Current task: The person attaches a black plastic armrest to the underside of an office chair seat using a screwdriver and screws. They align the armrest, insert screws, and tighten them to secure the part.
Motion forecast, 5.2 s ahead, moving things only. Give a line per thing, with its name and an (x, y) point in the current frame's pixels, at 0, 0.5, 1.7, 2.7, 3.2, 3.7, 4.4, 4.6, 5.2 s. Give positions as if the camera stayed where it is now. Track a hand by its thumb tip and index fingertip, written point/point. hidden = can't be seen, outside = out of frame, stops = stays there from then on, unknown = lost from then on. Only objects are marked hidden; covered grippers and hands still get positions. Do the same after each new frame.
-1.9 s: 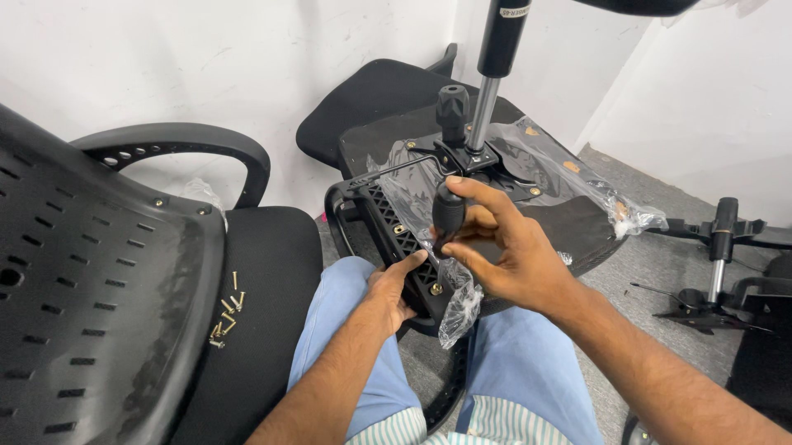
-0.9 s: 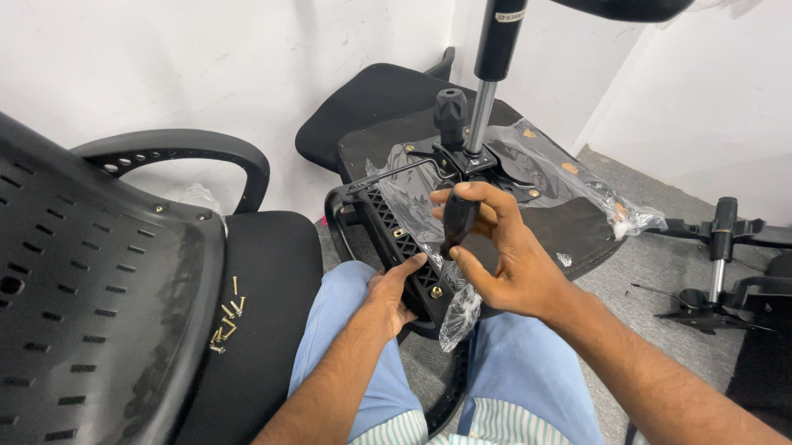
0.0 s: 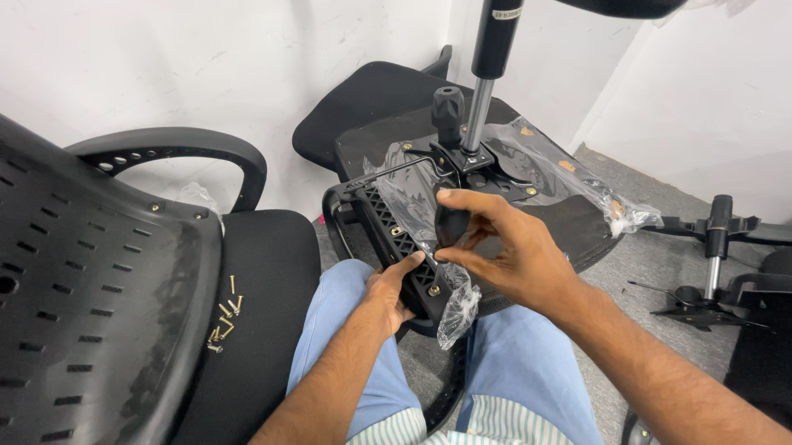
right hand: (445, 263)/(447, 196) (458, 260)/(446, 191) (460, 258)/(457, 196) (430, 262)/(440, 202) (441, 263)/(434, 201) (440, 261)/(438, 186) (439, 262)/(458, 192) (438, 262)/(457, 191) (442, 260)/(463, 190)

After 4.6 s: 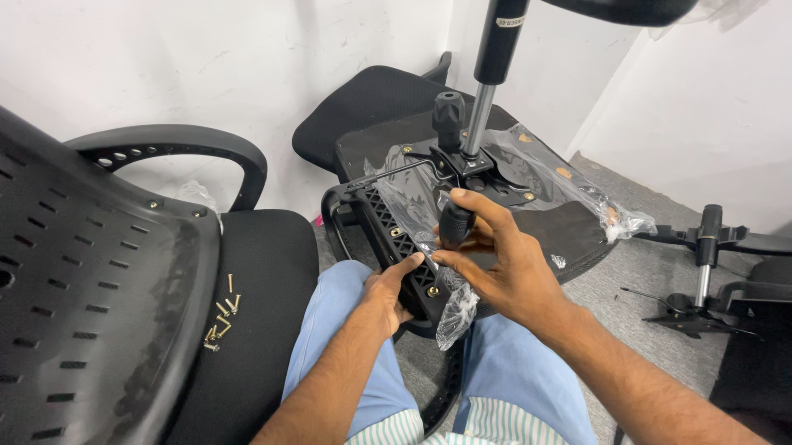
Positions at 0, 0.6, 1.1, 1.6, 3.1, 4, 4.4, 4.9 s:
right hand: (441, 262)/(461, 192) (445, 261)/(467, 191) (442, 258)/(467, 187) (447, 249)/(470, 181) (456, 260)/(452, 200) (443, 246)/(457, 189) (449, 249)/(448, 190) (458, 242)/(454, 185)

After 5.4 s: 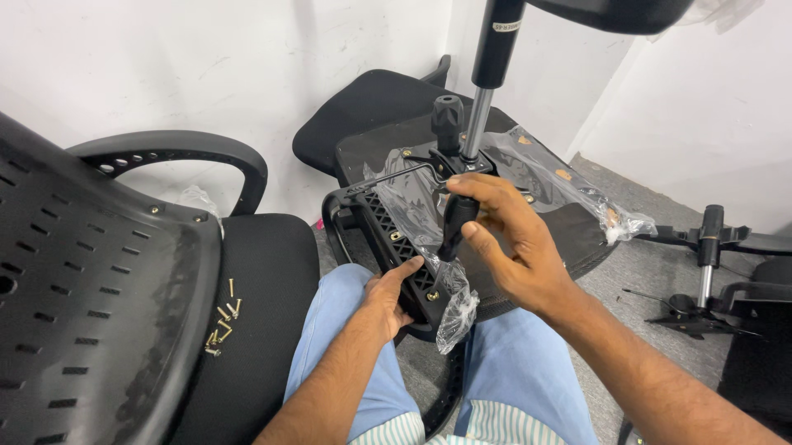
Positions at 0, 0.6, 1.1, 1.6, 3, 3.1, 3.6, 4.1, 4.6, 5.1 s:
left hand: (421, 262)/(412, 267) (420, 261)/(410, 267) (420, 261)/(410, 267) (420, 261)/(411, 267) (430, 262)/(432, 268) (430, 262)/(430, 268) (432, 262)/(427, 274) (432, 264)/(426, 273) (434, 262)/(434, 268) (436, 264)/(435, 269)
right hand: (468, 233)/(458, 191) (457, 243)/(451, 186) (458, 245)/(449, 189) (450, 245)/(443, 190) (436, 251)/(453, 188) (437, 250)/(456, 186) (444, 248)/(455, 190) (437, 247)/(444, 192) (442, 246)/(447, 190) (440, 252)/(445, 185)

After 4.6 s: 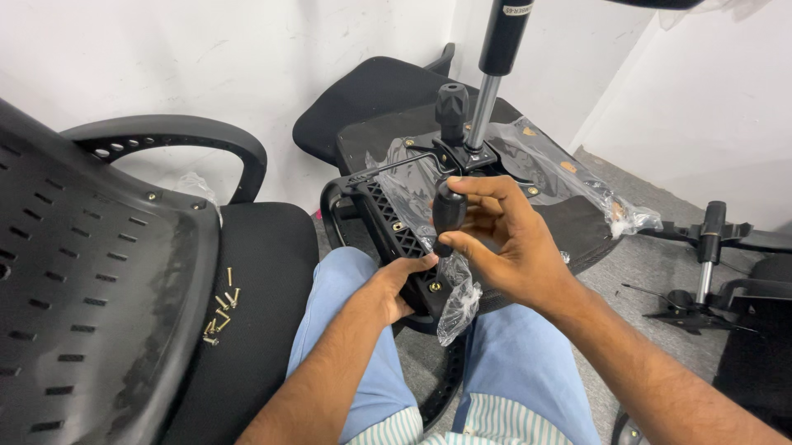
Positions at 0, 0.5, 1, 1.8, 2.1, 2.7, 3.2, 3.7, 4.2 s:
black-handled screwdriver: (447, 219) (454, 217) stops
right hand: (447, 241)/(453, 184) (444, 247)/(451, 179) (450, 247)/(468, 189) (447, 243)/(463, 186) (452, 245)/(454, 184) (451, 244)/(468, 182) (450, 242)/(481, 188) (451, 241)/(484, 189) (464, 241)/(464, 186)

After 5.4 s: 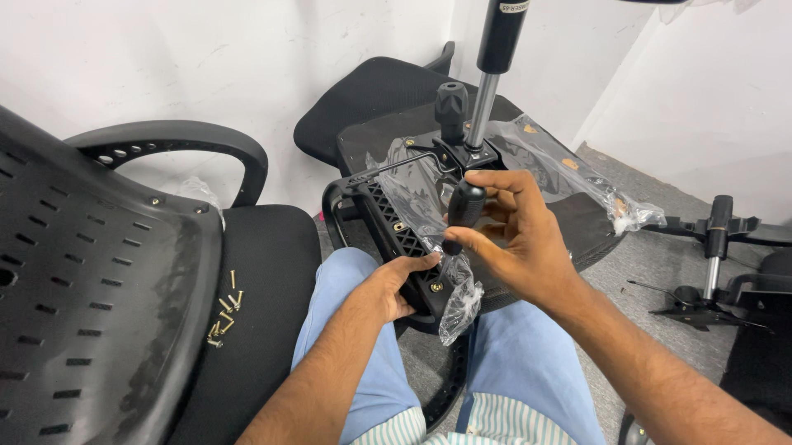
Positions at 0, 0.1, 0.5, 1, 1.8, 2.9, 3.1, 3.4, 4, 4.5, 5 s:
black-handled screwdriver: (463, 214) (462, 212) (466, 213) (464, 214) (458, 211) (462, 218) (452, 217) (462, 220) (453, 230) (450, 241) (452, 229)
right hand: (453, 235)/(473, 180) (457, 234)/(468, 177) (463, 236)/(472, 179) (462, 236)/(471, 177) (450, 235)/(463, 178) (442, 235)/(468, 192) (439, 231)/(462, 189) (471, 209)/(469, 192) (464, 238)/(464, 232) (450, 228)/(471, 226) (470, 233)/(452, 228)

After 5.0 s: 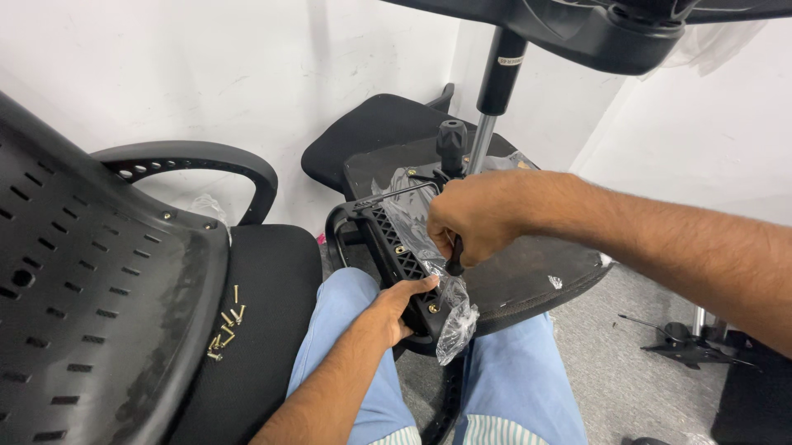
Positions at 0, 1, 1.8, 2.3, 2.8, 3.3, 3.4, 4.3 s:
black-handled screwdriver: (455, 256) (451, 267) (445, 268) (448, 266) (446, 275) (446, 273) (445, 273) (450, 286)
right hand: (473, 260)/(456, 255) (471, 258)/(464, 257) (465, 257)/(451, 259) (464, 259)/(453, 260) (452, 261)/(455, 259) (466, 263)/(461, 261) (466, 258)/(458, 258) (479, 285)/(467, 275)

